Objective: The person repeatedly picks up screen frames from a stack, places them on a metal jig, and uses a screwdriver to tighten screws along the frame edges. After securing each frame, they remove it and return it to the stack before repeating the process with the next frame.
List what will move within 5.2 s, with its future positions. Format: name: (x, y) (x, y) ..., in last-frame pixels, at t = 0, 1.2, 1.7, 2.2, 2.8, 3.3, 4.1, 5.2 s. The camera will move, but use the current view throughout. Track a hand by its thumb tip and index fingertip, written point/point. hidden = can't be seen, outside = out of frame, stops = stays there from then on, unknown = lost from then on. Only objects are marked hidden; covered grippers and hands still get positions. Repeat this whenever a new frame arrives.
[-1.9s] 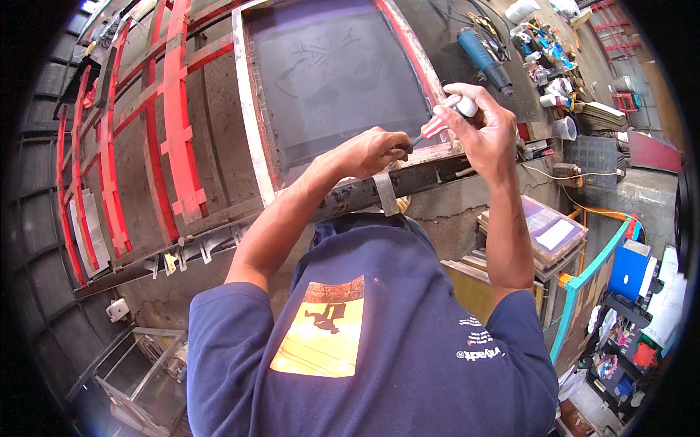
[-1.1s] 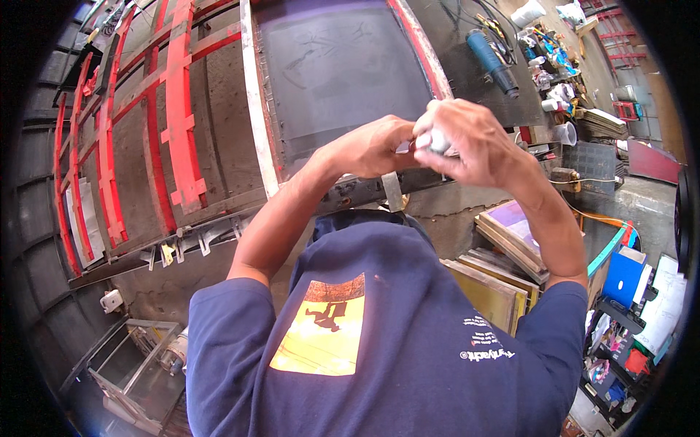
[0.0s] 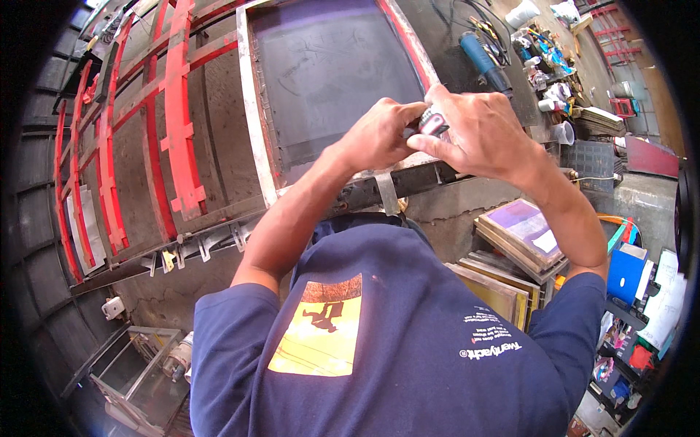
screwdriver with stars-and-stripes handle: (431, 122) (440, 121) (445, 130) (428, 119) (429, 128) (432, 124) (465, 129) (488, 185)
left hand: (428, 144)/(420, 132) (439, 145)/(429, 125) (439, 156)/(433, 134) (431, 139)/(429, 115) (419, 143)/(410, 119) (425, 139)/(412, 121) (387, 164)/(381, 159) (411, 194)/(406, 181)
right hand: (424, 129)/(437, 108) (434, 134)/(444, 112) (436, 135)/(442, 109) (424, 133)/(432, 107) (430, 141)/(429, 113) (436, 129)/(421, 107) (468, 135)/(466, 117) (507, 193)/(501, 187)

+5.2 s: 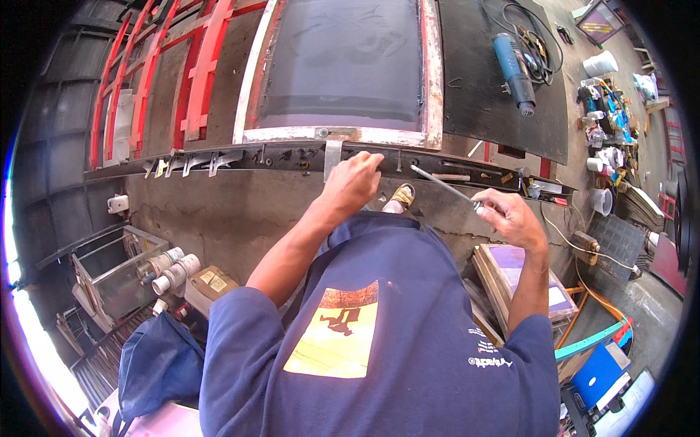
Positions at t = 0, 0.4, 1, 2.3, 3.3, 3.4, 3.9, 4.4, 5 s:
screwdriver with stars-and-stripes handle: (459, 194) (388, 133) (316, 96) (320, 84) (311, 83) (306, 91) (300, 88) (309, 80) (302, 93)
left hand: (370, 174)/(372, 160) (346, 132)/(349, 126) (343, 130)/(351, 129) (324, 117)/(337, 102) (334, 107)/(328, 86) (331, 112)/(327, 90) (324, 109)/(325, 99) (327, 103)/(327, 80) (321, 117)/(320, 92)
right hand: (478, 212)/(475, 203) (396, 139)/(393, 118) (308, 99)/(317, 70) (302, 90)/(330, 73) (298, 92)/(319, 74) (299, 98)/(308, 74) (293, 93)/(304, 67) (296, 91)/(317, 73) (301, 99)/(307, 75)

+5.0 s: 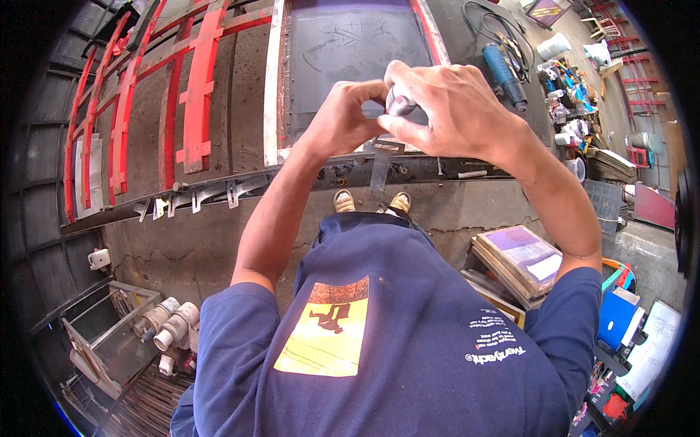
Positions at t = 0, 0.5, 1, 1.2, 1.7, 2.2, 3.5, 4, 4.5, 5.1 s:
screwdriver with stars-and-stripes handle: (399, 103) (398, 102) (369, 112) (377, 132) (528, 193) (491, 204) (459, 178) (476, 167) (533, 204) (579, 244)
screen frame with dark purple mesh: (354, 57) (354, 57) (354, 57) (354, 57) (354, 57) (354, 57) (354, 57) (360, 68) (403, 56) (610, 216)
T-shaped metal bracket: (381, 166) (381, 166) (381, 166) (376, 164) (384, 153) (392, 177) (241, 185) (235, 192) (235, 192) hidden
left hand: (401, 127)/(398, 104) (407, 127)/(406, 94) (396, 121)/(379, 98) (378, 164)/(364, 159) (390, 166)/(389, 166) (394, 195)/(377, 175) (243, 181)/(247, 185) (265, 122)/(266, 130) (279, 106)/(280, 130) (644, 193)/(640, 172)
right hand: (401, 108)/(403, 86) (394, 108)/(399, 87) (398, 115)/(402, 95) (413, 125)/(422, 103) (478, 153)/(481, 134) (448, 202)/(436, 184) (440, 194)/(433, 179) (465, 160)/(461, 157) (478, 160)/(471, 165) (536, 271)/(527, 257)

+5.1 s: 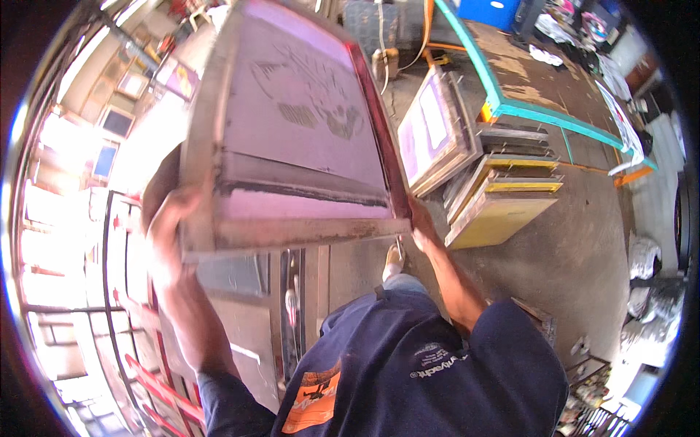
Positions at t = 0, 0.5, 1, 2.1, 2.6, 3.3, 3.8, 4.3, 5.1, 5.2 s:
screen frame with dark purple mesh: (301, 120) (384, 118) (395, 110) (401, 158) stops
screen frame with red and violet mesh: hidden hidden hidden (524, 342) (524, 342) (516, 339) (526, 350) (604, 301) (592, 76) (570, 61)
left hand: (186, 193)/(192, 148) (345, 76)/(343, 78) (379, 89)/(377, 89) (391, 143)/(383, 146) (508, 278)/(504, 273) (530, 338)/(536, 336) (547, 339)/(553, 341) (627, 308)/(631, 298) (594, 117)/(563, 49) (561, 111)/(517, 36)
right hand: (409, 194)/(392, 205) (419, 198)/(408, 206) (411, 201)/(400, 202) (421, 284)/(419, 291) (457, 326)/(449, 328) (435, 290)/(425, 286) (471, 300)/(462, 301) (572, 291)/(563, 278) (565, 133)/(547, 116) (548, 118)/(529, 103)

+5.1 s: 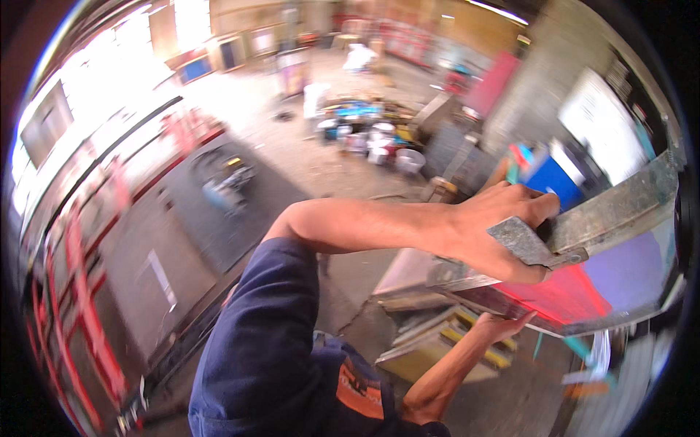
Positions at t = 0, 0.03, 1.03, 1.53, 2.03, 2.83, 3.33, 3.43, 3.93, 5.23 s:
screwdriver with stars-and-stripes handle: hidden hidden hidden hidden (256, 292) (257, 292) (299, 295) (317, 296) (160, 286) (137, 331)
screen frame with red and violet mesh: (580, 268) (566, 250) (152, 243) (160, 285) (161, 283) (152, 281) (136, 291) stops
left hand: (536, 265)/(536, 218) (509, 248)/(506, 198) (111, 295)/(118, 308) (131, 323)/(138, 336) (125, 330)/(124, 334) (137, 347)/(140, 352) (136, 336)/(133, 332) (143, 331)/(142, 326) (173, 320)/(177, 318) (150, 339)/(149, 321)
right hand: (534, 308)/(528, 292) (526, 290)/(520, 275) (198, 196)/(211, 176) (193, 244)/(193, 232) (249, 263)/(249, 260) (268, 292)/(264, 279) (318, 285)/(318, 280) (334, 286)/(333, 281) (163, 273)/(164, 261) (143, 340)/(133, 327)

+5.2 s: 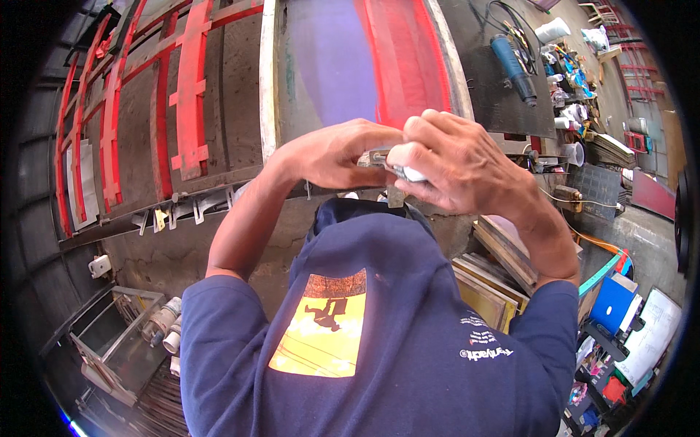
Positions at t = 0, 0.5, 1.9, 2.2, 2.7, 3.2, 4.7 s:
screwdriver with stars-and-stripes handle: (402, 165) (418, 135) (417, 130) (434, 134) (475, 153) (482, 137) (448, 151)
left hand: (394, 177)/(414, 152) (416, 157)/(404, 129) (416, 147)/(419, 103) (374, 167)/(380, 152) (376, 182)/(372, 177) (376, 183)/(368, 173) (407, 162)/(416, 136)
right hand: (400, 183)/(401, 154) (414, 140)/(413, 111) (414, 140)/(414, 110) (431, 139)/(437, 112) (476, 150)/(486, 132) (481, 131)/(492, 120) (434, 168)/(446, 133)

